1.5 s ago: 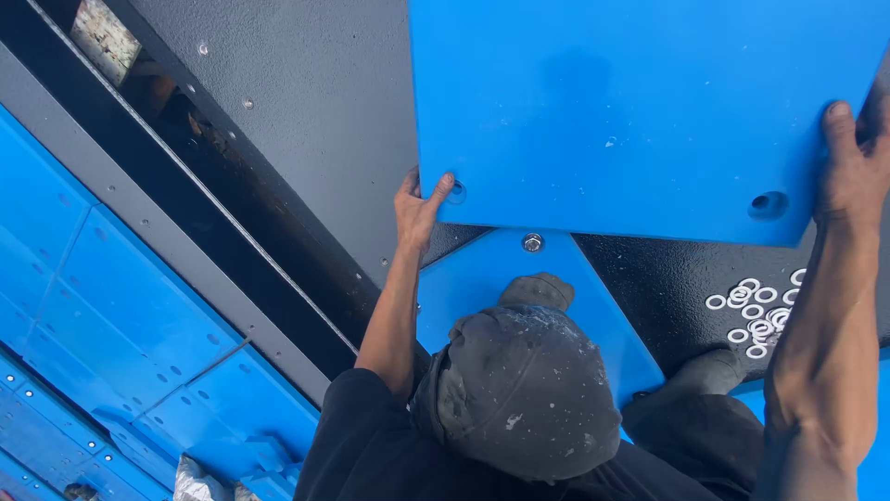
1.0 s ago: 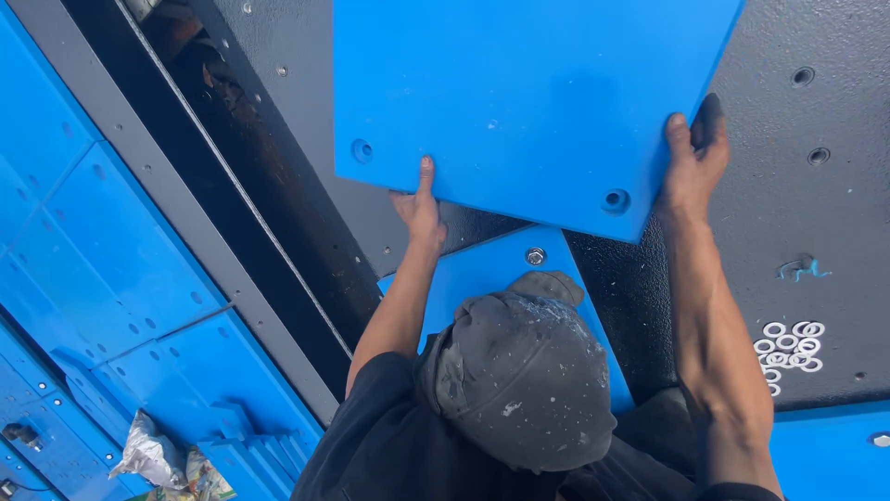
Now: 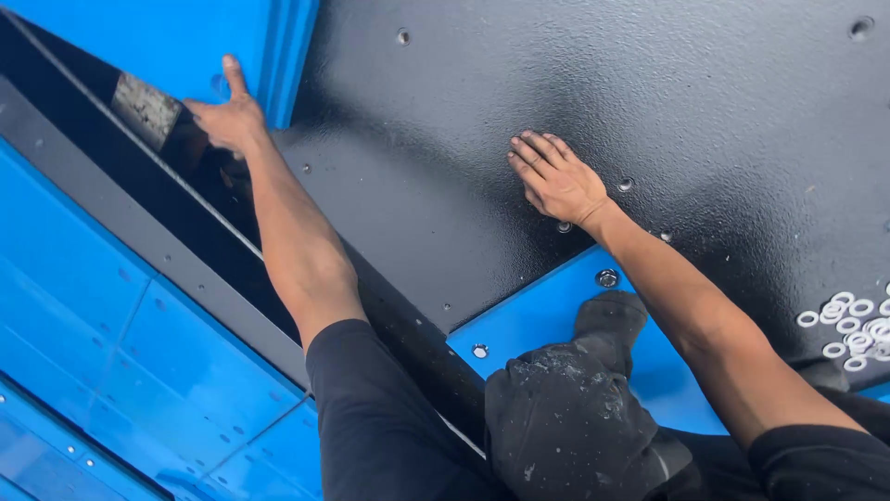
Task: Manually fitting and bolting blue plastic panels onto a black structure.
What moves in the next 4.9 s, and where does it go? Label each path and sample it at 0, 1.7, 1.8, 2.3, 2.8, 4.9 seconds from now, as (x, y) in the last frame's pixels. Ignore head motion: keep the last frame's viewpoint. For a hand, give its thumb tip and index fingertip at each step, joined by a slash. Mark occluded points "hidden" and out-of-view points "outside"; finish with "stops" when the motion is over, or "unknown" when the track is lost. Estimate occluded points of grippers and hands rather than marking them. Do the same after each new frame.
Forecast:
blue plastic panel: (160, 35) (148, 17) (148, 17) (148, 17) (148, 17) hidden
blue plastic panel: hidden outside outside outside (726, 2) outside
pile of metal washers: (855, 330) (855, 330) (855, 330) (855, 330) (855, 330) (888, 266)
right hand: (530, 187)/(515, 153) outside outside outside outside (834, 243)/outside

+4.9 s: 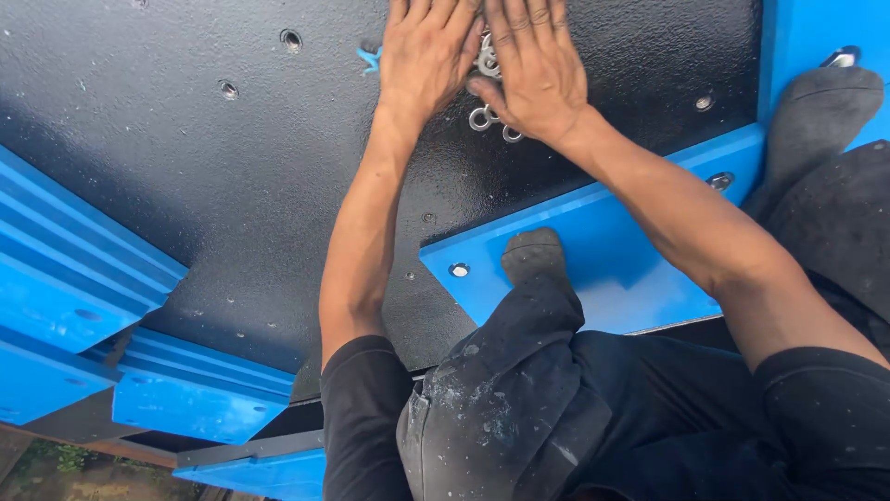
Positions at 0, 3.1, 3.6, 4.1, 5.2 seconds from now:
blue plastic panel: hidden hidden hidden outside (246, 3)
pile of metal washers: (489, 77) (189, 257) stops

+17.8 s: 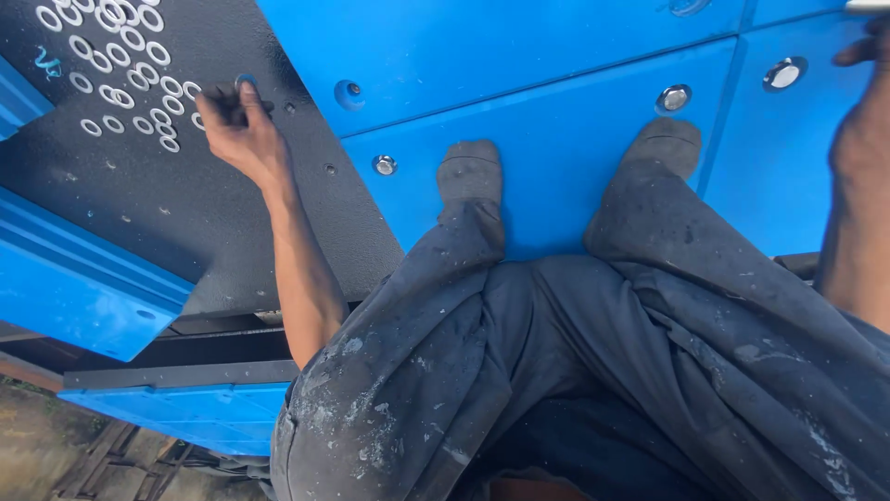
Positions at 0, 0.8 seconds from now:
metal washer: (246, 84) (551, 136)
left hand: (261, 85)/(252, 95) (540, 159)/(546, 120)

